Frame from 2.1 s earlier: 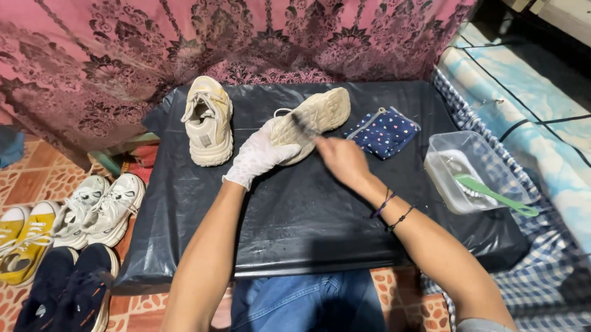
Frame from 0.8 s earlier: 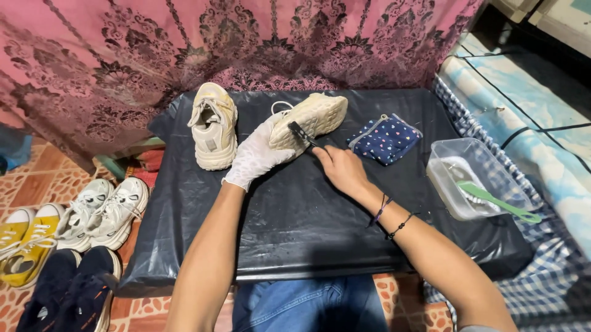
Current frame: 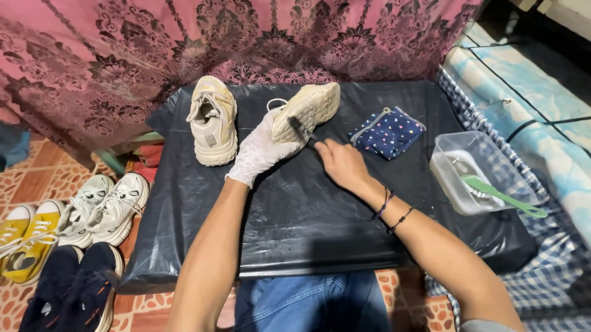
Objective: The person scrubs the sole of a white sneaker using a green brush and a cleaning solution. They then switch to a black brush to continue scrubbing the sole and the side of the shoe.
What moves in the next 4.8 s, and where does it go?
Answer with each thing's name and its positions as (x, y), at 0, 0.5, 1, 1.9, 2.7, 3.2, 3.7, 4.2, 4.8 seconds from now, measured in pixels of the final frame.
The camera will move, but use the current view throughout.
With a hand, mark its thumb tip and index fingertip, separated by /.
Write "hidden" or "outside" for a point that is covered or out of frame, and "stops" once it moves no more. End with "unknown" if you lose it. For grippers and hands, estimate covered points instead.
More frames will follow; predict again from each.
off-white chunky sneaker: (305, 113) (303, 117) (304, 125) (305, 129) (312, 126) (311, 127) (318, 129) (315, 131) (318, 141)
small black brush: (304, 131) (320, 122) (300, 139) (324, 117) (319, 129) (322, 131) (330, 143) (325, 144) (340, 135)
left hand: (308, 141)/(293, 106) (303, 142)/(289, 117) (292, 150)/(285, 127) (295, 152)/(290, 121) (308, 159)/(300, 120) (312, 160)/(305, 122) (310, 161)/(306, 130) (319, 163)/(313, 138) (314, 165)/(309, 142)
right hand: (318, 144)/(324, 152) (329, 135)/(335, 147) (312, 152)/(317, 160) (333, 132)/(326, 138) (329, 137)/(333, 153) (335, 129)/(345, 156) (339, 128)/(344, 140) (330, 131)/(336, 142) (352, 120)/(354, 128)

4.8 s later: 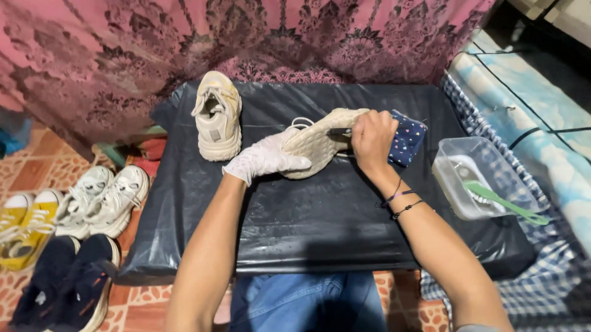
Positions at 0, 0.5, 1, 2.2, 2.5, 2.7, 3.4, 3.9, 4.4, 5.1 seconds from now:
small black brush: (344, 134) (340, 136) (329, 142) (334, 137) (345, 128) (329, 140) (320, 144) (330, 137) (351, 118) (354, 117)
left hand: (318, 163)/(314, 139) (318, 164)/(314, 141) (317, 168)/(310, 148) (323, 166)/(314, 143) (323, 165)/(314, 142) (325, 166)/(315, 144) (323, 163)/(314, 141) (319, 161)/(308, 141) (319, 161)/(311, 136) (303, 143)/(293, 124)
right hand: (358, 119)/(359, 128) (353, 120)/(354, 132) (338, 126)/(341, 142) (347, 122)/(349, 137) (360, 114)/(362, 131) (342, 126)/(343, 139) (331, 126)/(335, 141) (338, 129)/(349, 149) (352, 125)/(358, 120) (353, 129)/(352, 125)

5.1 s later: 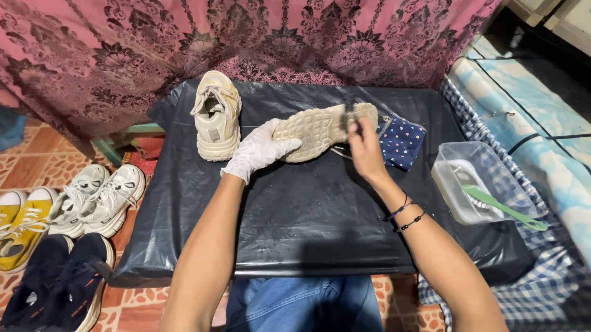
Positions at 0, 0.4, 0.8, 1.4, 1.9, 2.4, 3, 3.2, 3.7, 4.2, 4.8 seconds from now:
off-white chunky sneaker: (324, 130) (325, 130) (325, 127) (323, 125) (326, 125) (329, 128) (326, 125) (325, 124) (325, 123) (319, 119) (315, 117)
small black brush: (354, 120) (343, 124) (329, 123) (314, 137) (335, 121) (339, 122) (351, 114) (342, 128) (351, 120) (328, 133) (303, 151)
left hand: (303, 145)/(293, 126) (304, 143)/(293, 127) (305, 138)/(291, 128) (310, 133)/(288, 120) (313, 139)/(297, 129) (310, 146)/(295, 138) (306, 138)/(291, 138) (300, 134)/(284, 132) (308, 134)/(289, 128) (302, 127)/(278, 122) (302, 121)/(289, 127)
right hand: (353, 132)/(352, 128) (332, 152)/(335, 141) (343, 130)/(339, 145) (324, 145)/(333, 154) (339, 131)/(349, 144) (345, 131)/(351, 145) (360, 123)/(365, 134) (352, 133)/(356, 148) (360, 126)/(367, 142) (338, 141)/(347, 157) (314, 159)/(330, 166)

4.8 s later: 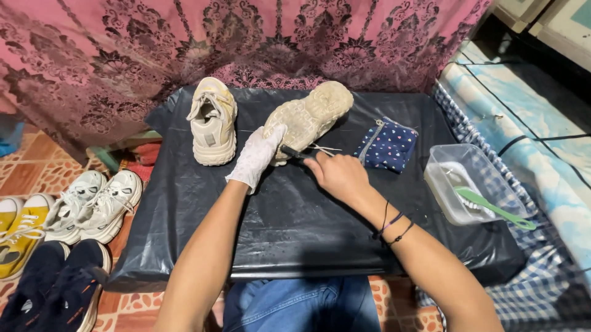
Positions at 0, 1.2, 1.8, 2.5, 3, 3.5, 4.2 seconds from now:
off-white chunky sneaker: (307, 120) (295, 116) (296, 118) stops
small black brush: (296, 154) (302, 143) (304, 136) (285, 161) (292, 153) (295, 150) (302, 144)
left hand: (293, 125)/(282, 131) (270, 119)/(275, 139) (276, 118)/(278, 135) (278, 116)/(270, 126) (278, 118)/(268, 119) (280, 119)/(266, 114) (282, 122)/(269, 118)
right hand: (307, 161)/(323, 168) (309, 149)/(324, 154) (313, 149)/(326, 154) (297, 168)/(313, 172) (303, 161)/(318, 167) (306, 158)/(321, 167) (311, 153)/(325, 162)

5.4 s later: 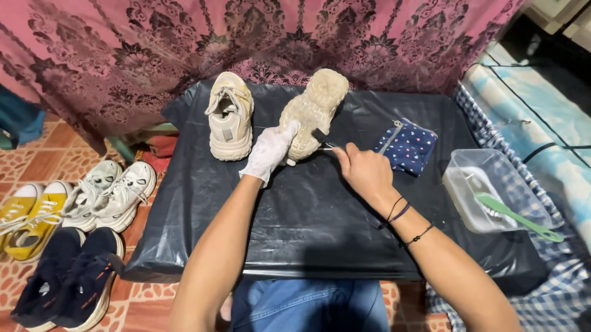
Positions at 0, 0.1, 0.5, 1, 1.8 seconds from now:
small black brush: (325, 140) (315, 151) (314, 158) (328, 142) (324, 160)
left hand: (297, 124)/(295, 138) (297, 125)/(296, 138) (299, 129)/(294, 139) (302, 129)/(298, 141) (306, 134)/(298, 148)
right hand: (335, 151)/(353, 161) (326, 159)/(342, 167) (327, 163)/(343, 172) (339, 152)/(353, 161) (338, 167)/(345, 175)

